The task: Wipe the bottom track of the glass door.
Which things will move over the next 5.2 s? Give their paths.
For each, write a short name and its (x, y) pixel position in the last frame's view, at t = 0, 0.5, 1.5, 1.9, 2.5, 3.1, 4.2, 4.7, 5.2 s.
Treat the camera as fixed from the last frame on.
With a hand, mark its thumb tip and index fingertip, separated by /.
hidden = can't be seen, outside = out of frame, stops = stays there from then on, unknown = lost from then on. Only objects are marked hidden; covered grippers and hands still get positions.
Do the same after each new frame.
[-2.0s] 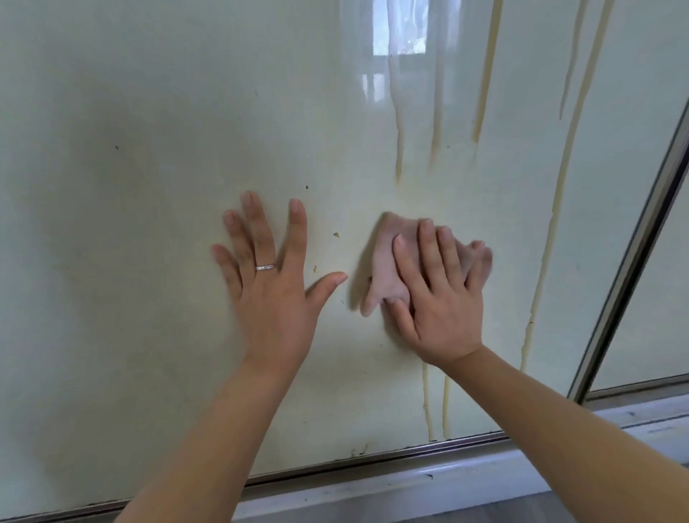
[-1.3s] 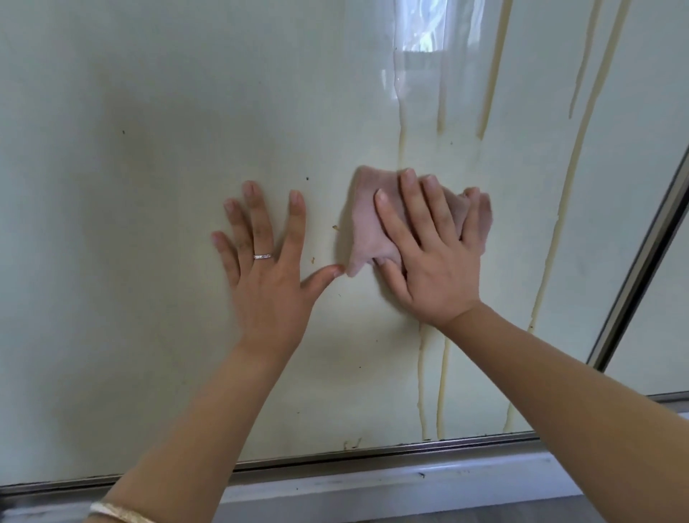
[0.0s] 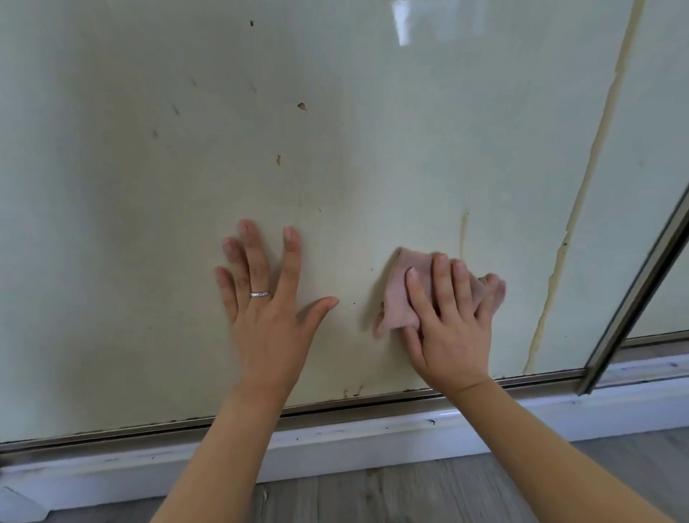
pink cloth: (434, 292) (449, 246) (425, 277) (400, 383) (367, 402) (401, 397) (418, 365) (437, 382) (440, 398)
left hand: (333, 289)/(280, 221) (333, 289)/(283, 224) (333, 286)/(281, 227) (328, 335)/(296, 283) (330, 334)/(291, 288) (331, 334)/(293, 287) (331, 338)/(294, 290) (327, 337)/(292, 288) (368, 336)/(341, 286)
right hand: (401, 309)/(414, 264) (417, 263)/(452, 207) (391, 293)/(397, 248) (390, 391)/(363, 368) (369, 413)/(338, 387) (404, 410)/(368, 382) (406, 375)/(383, 347) (426, 396)/(408, 364) (449, 410)/(406, 382)

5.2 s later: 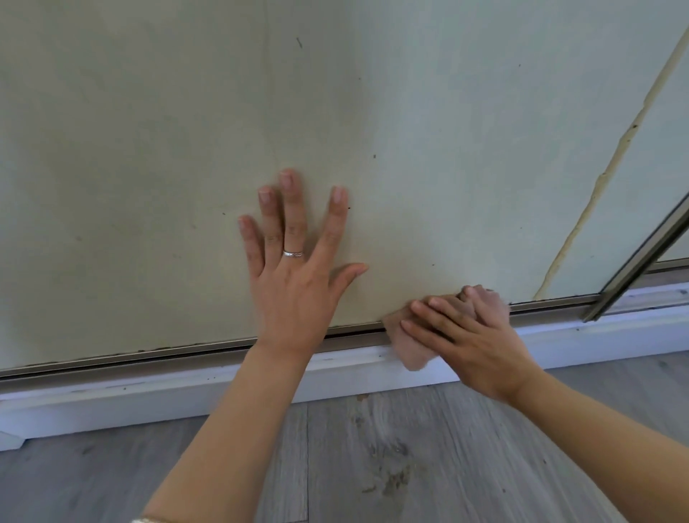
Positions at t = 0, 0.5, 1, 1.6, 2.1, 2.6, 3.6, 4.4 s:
pink cloth: (441, 325) (385, 329) (454, 311) (463, 324) (450, 327) (471, 325) (455, 255) outside
left hand: (364, 254)/(333, 183) (364, 251)/(331, 183) (363, 256)/(333, 185) (364, 253)/(333, 184) (365, 252)/(332, 184) (366, 252)/(333, 181) (362, 253)/(329, 184) outside
right hand: (450, 337)/(405, 308) (385, 337)/(349, 312) (455, 322)/(426, 291) (472, 336)/(436, 302) (460, 344)/(426, 307) (485, 340)/(452, 303) (431, 270)/(449, 221) outside

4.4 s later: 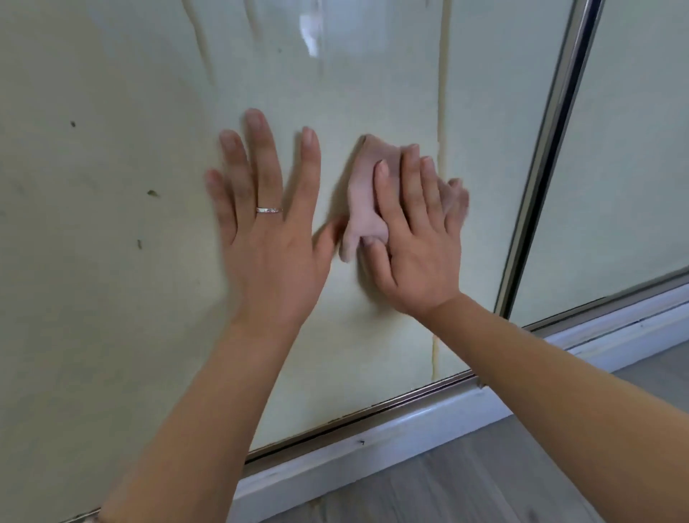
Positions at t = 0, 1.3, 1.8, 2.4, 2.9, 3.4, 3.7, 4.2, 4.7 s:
pink cloth: (401, 196) (426, 186) (416, 255) (428, 375) (423, 382) (441, 371) (402, 390) (389, 415) (422, 403)
left hand: (335, 201)/(294, 131) (340, 185)/(295, 109) (356, 269)/(323, 211) (357, 298)/(324, 244) (354, 299)/(321, 245) (346, 306)/(316, 251) (318, 343)/(287, 290) (320, 340)/(285, 291) (321, 339)/(286, 290)
right hand: (373, 221)/(391, 160) (398, 209)/(422, 149) (389, 276)/(420, 224) (408, 386)/(440, 355) (415, 396)/(427, 362) (426, 386)/(439, 366) (399, 419)/(420, 377) (402, 429)/(368, 397) (439, 422)/(405, 383)

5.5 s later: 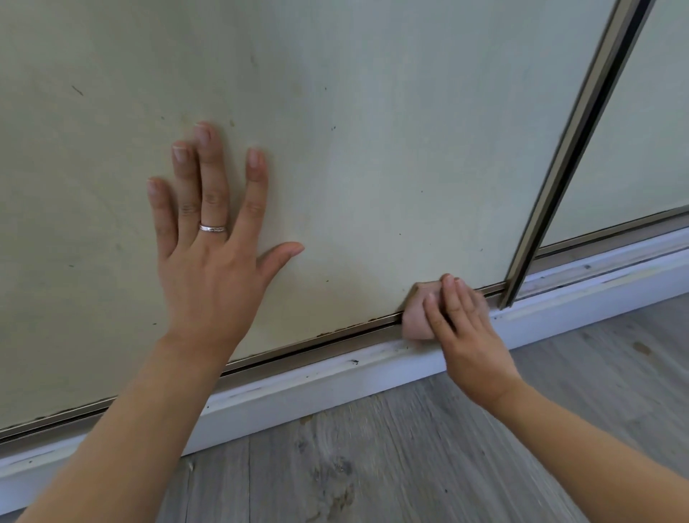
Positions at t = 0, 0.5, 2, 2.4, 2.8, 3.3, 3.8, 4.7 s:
pink cloth: (440, 310) (427, 321) (380, 272) (287, 56) (232, 63) outside hidden hidden
left hand: (299, 226)/(240, 145) (298, 229)/(241, 143) (302, 228)/(254, 144) (108, 16)/outside outside unknown
right hand: (465, 330)/(433, 287) (451, 338)/(415, 298) (346, 279)/(399, 244) (209, 86)/outside (156, 97)/outside outside unknown

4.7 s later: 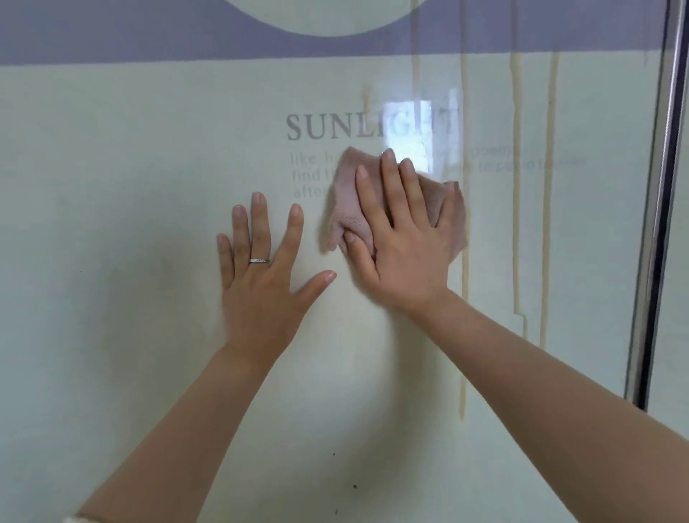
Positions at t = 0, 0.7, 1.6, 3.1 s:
pink cloth: (395, 205) (384, 205) (419, 211) (509, 135)
left hand: (330, 264)/(288, 205) (328, 262)/(287, 206) (328, 262)/(286, 204) (399, 236)/(326, 169)
right hand: (349, 218)/(364, 167) (339, 215)/(362, 163) (373, 232)/(379, 177) (461, 144)/(484, 85)

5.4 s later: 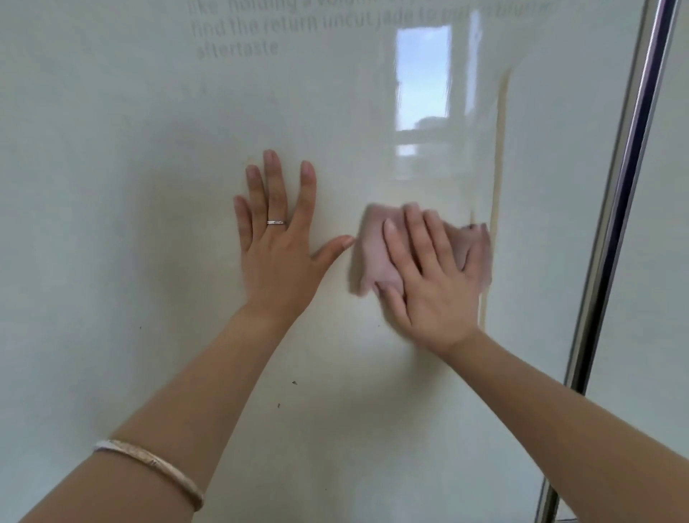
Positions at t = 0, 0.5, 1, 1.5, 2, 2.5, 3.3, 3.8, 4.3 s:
pink cloth: (422, 249) (414, 212) (380, 173) (338, 214) (331, 249) (341, 252) (305, 335) (236, 386) (262, 392)
left hand: (352, 226)/(300, 161) (349, 225)/(300, 161) (277, 205)/(211, 133) (261, 217)/(195, 157) (256, 217)/(194, 154) (255, 214)/(197, 152) (229, 275)/(166, 222) stops
right hand: (379, 262)/(388, 211) (371, 234)/(388, 177) (332, 186)/(356, 126) (298, 234)/(295, 178) (296, 270)/(287, 216) (303, 274)/(303, 222) (276, 356)/(261, 313) (215, 402)/(192, 371) (245, 406)/(224, 376)

